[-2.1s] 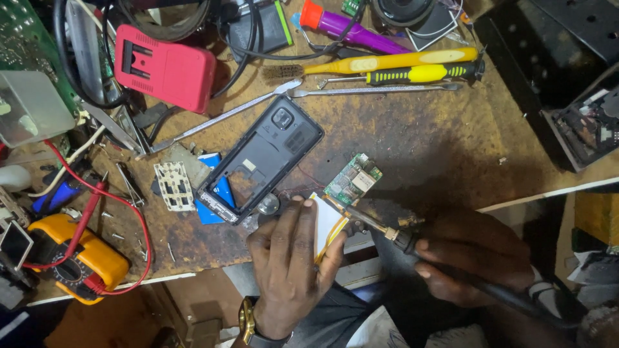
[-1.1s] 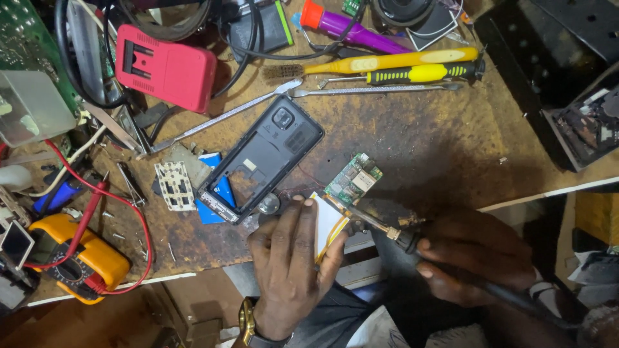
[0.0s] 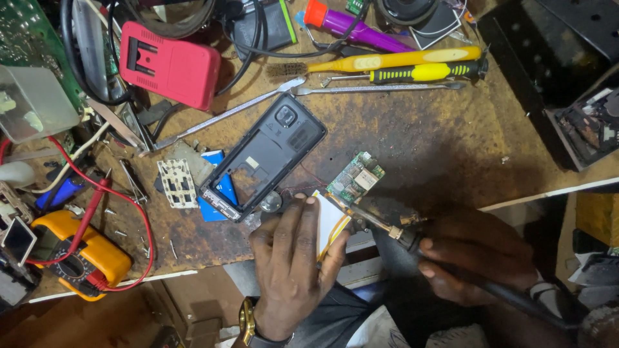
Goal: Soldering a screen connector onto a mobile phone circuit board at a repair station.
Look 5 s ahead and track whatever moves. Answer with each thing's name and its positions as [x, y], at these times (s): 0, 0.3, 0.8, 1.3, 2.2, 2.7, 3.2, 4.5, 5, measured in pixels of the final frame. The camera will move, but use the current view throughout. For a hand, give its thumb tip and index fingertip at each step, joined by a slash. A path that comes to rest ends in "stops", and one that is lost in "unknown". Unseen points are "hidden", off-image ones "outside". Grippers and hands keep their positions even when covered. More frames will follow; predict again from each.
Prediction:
soldering iron with black handle: [414, 243] [412, 243] [414, 242] [414, 243] [416, 245] [416, 246] [417, 248] [426, 254] [425, 254]
right hand: [426, 274]/[426, 247] [422, 271]/[424, 248] [422, 270]/[424, 247] [423, 266]/[427, 247] [428, 269]/[427, 249] [431, 272]/[429, 249] [429, 273]/[430, 251] [439, 280]/[440, 255] [440, 281]/[440, 257]

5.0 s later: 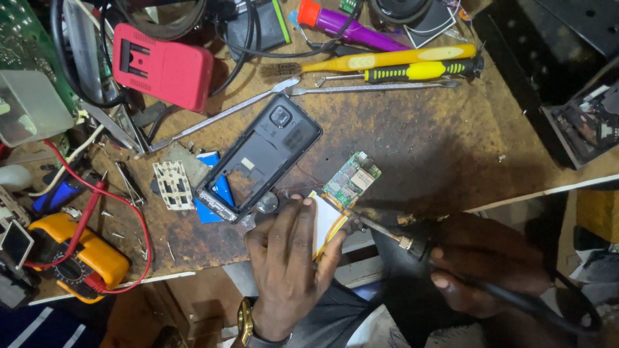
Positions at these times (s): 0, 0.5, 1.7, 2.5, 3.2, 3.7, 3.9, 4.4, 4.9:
soldering iron with black handle: [424, 252] [424, 251] [422, 249] [416, 250] stops
right hand: [438, 279]/[438, 255] [437, 276]/[440, 253] [445, 267]/[441, 249] [428, 276]/[430, 253] [427, 275]/[424, 266] [423, 276]/[425, 261] [422, 278]/[422, 261] [423, 273]/[425, 257] [423, 274]/[423, 263]

